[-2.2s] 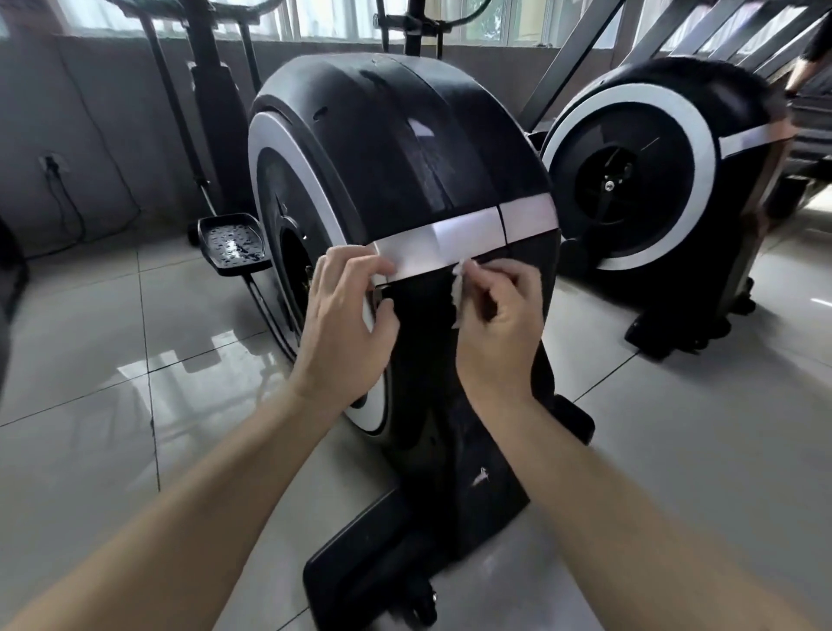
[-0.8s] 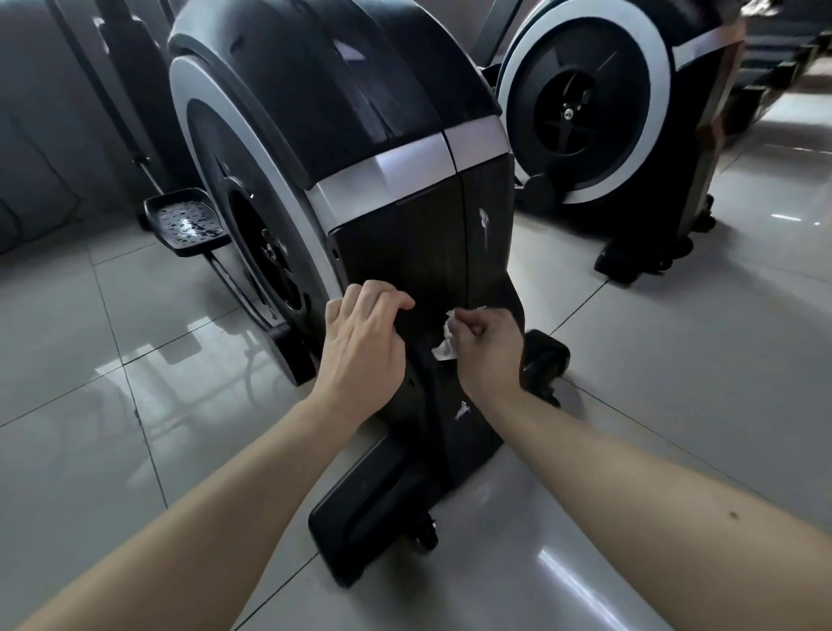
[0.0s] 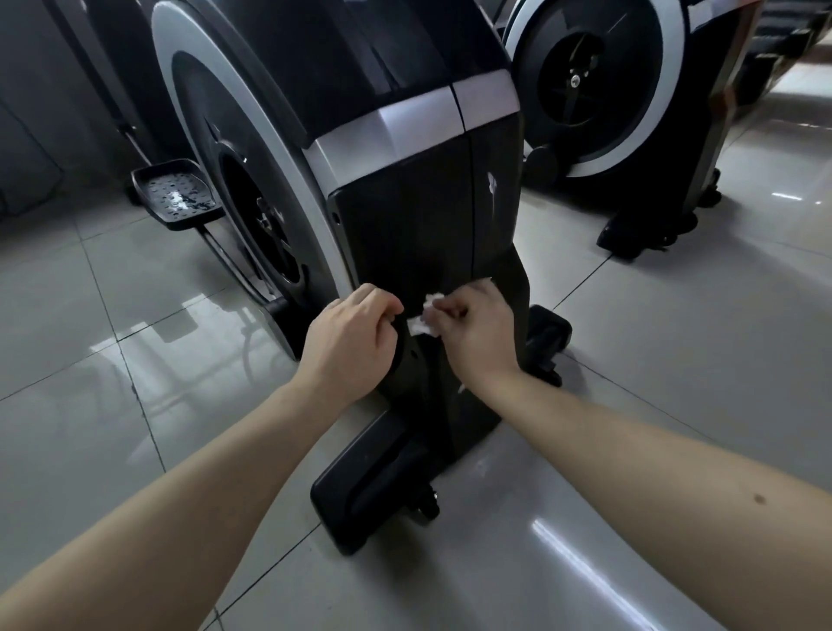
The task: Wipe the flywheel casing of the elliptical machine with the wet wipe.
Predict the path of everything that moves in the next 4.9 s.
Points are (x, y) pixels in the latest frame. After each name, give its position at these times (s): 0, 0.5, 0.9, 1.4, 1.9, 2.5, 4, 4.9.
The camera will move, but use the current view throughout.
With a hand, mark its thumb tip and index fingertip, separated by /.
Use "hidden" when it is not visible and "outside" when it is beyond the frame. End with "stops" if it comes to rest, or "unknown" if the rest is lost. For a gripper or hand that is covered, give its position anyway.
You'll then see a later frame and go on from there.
crumpled white wet wipe: (425, 319) (441, 338) (438, 362) (433, 324) (463, 336) (469, 378) (437, 368) (481, 312)
left hand: (379, 318)/(395, 310) (389, 350)/(400, 337) (390, 367)/(399, 358) (401, 357)/(405, 333) (420, 353)/(429, 325) (461, 386)/(462, 370) (409, 398)/(414, 394) (432, 367)/(432, 325)
right hand: (431, 311)/(438, 314) (448, 331)/(461, 342) (441, 356)/(452, 367) (438, 318)/(442, 321) (467, 323)/(471, 327) (476, 366)/(478, 373) (433, 375)/(443, 372) (481, 298)/(480, 303)

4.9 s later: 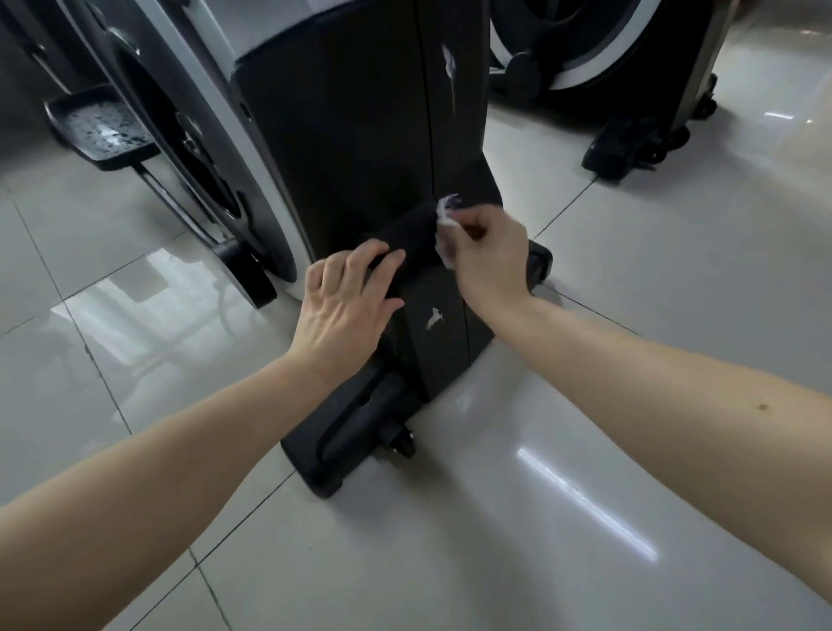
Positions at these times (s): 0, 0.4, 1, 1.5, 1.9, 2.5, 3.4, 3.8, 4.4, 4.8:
crumpled white wet wipe: (446, 234) (459, 318) (437, 294) (424, 313) (414, 325) (448, 296) (443, 351) (432, 367) (386, 341) (430, 265)
left hand: (393, 300)/(388, 252) (392, 304)/(395, 260) (374, 330)/(387, 273) (377, 342)/(387, 277) (369, 369)/(383, 325) (379, 381)/(396, 337) (361, 380)/(374, 336) (360, 379)/(376, 337) (339, 351)/(350, 301) (401, 247)/(403, 223)
right hand: (444, 217)/(444, 223) (462, 309)/(461, 313) (444, 274)/(444, 282) (426, 297)/(429, 302) (416, 315)/(418, 315) (448, 296)/(449, 297) (452, 336)/(450, 332) (435, 354)/(439, 351) (425, 330)/(419, 330) (444, 271)/(435, 261)

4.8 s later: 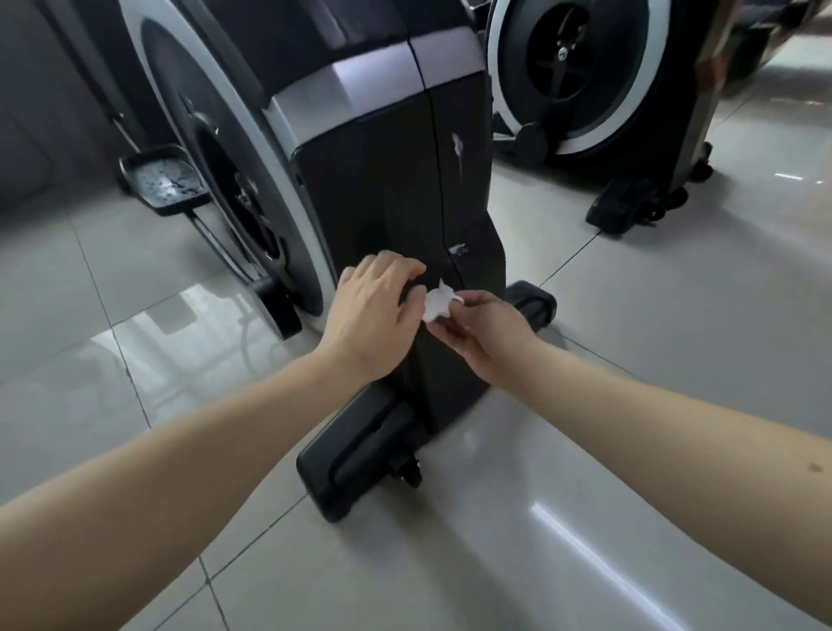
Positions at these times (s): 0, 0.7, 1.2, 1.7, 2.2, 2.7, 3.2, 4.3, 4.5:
crumpled white wet wipe: (439, 302) (474, 199) (477, 194) (460, 175) (429, 148) (432, 142) (452, 126) (467, 133) (473, 209)
left hand: (415, 285)/(418, 266) (465, 194)/(482, 194) (412, 166)/(429, 130) (395, 169)/(413, 141) (386, 170)/(405, 139) (390, 169)/(416, 138) (398, 166)/(411, 136) (410, 211)/(424, 189) (414, 211)/(428, 189)
right hand: (451, 308)/(444, 299) (478, 189)/(484, 184) (471, 212)/(468, 207) (460, 206)/(455, 201) (445, 157)/(436, 136) (439, 147)/(436, 134) (460, 138)/(456, 135) (475, 133)/(475, 132) (474, 199)/(481, 210)

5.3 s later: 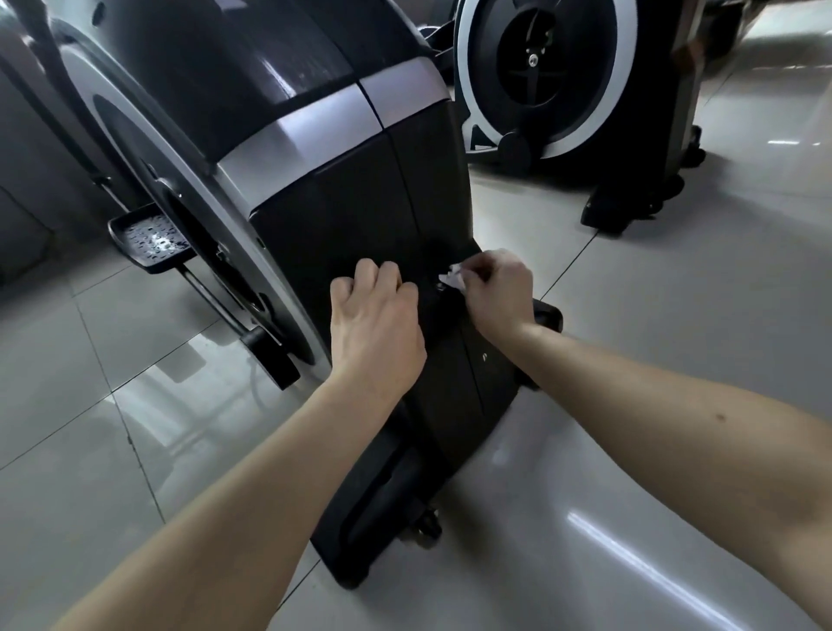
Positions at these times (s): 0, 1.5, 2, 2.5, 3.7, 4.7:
crumpled white wet wipe: (454, 278) (459, 301) (482, 339) (490, 355) (504, 351) (509, 372)
left hand: (405, 312)/(403, 297) (425, 354)/(426, 319) (431, 376)/(431, 319) (447, 396)/(444, 348) (456, 394)/(455, 374) (458, 396)/(456, 382)
right hand: (465, 276)/(458, 275) (478, 313)/(466, 313) (495, 340)/(490, 340) (496, 353)/(494, 349) (507, 345)/(506, 346) (561, 397)/(544, 409)

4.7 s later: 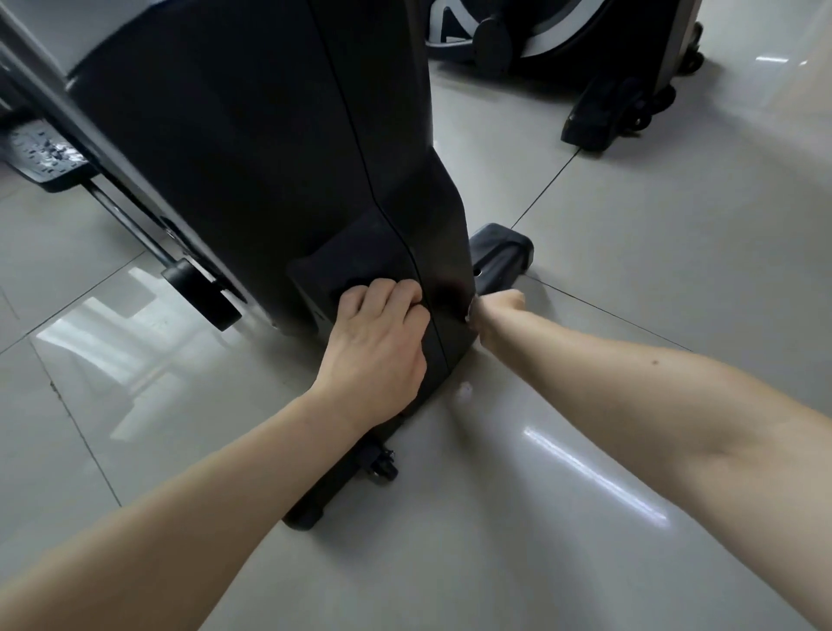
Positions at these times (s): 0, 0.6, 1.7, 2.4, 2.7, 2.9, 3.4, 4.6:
crumpled white wet wipe: (473, 308) (408, 427) (353, 408) (333, 344) (328, 345) (317, 336) (308, 324) (305, 341)
left hand: (411, 342)/(410, 326) (386, 465)/(386, 446) (351, 418)/(345, 423) (340, 354)/(338, 361) (335, 352)/(335, 357) (325, 347)/(325, 353) (311, 336)/(317, 334) (323, 360)/(328, 352)
right hand: (526, 336)/(508, 347) (430, 438)/(413, 425) (357, 404)/(347, 410) (405, 367)/(401, 355) (414, 363)/(407, 349) (421, 350)/(413, 336) (420, 359)/(411, 344) (433, 365)/(424, 354)

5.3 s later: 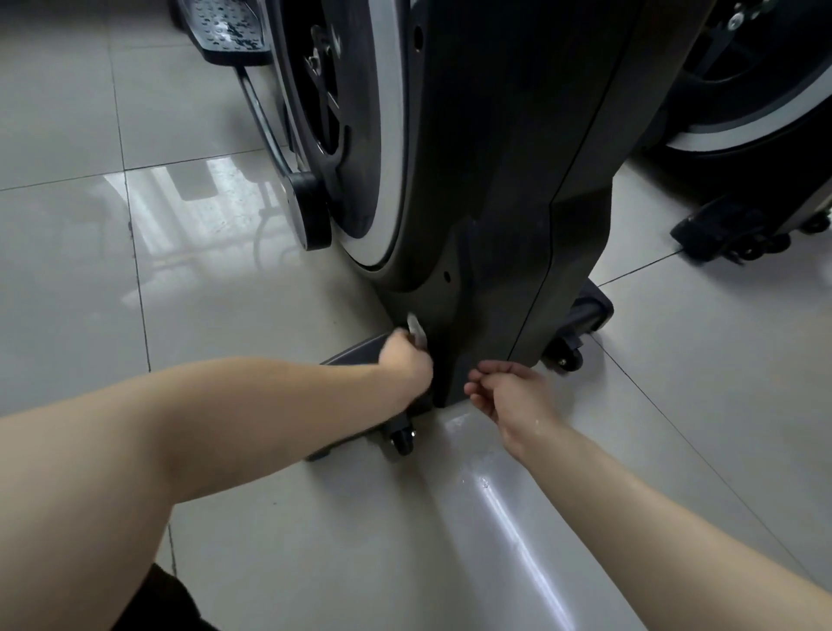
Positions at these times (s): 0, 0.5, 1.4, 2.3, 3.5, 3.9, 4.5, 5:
crumpled white wet wipe: (416, 330) (404, 386) (322, 369) (361, 346) (373, 374) (403, 365) (383, 363) (303, 417)
left hand: (417, 354)/(419, 347) (400, 405)/(404, 406) (243, 383)/(257, 377) (238, 395)/(245, 387) (257, 387)/(268, 377) (258, 390)/(267, 380) (257, 395)/(263, 387) (256, 400)/(259, 392)
right hand: (483, 383)/(479, 370) (405, 386)/(399, 386) (330, 407)/(342, 380) (349, 379)/(375, 353) (326, 419)/(382, 379) (371, 405)/(414, 367) (377, 410)/(387, 367) (315, 440)/(311, 445)

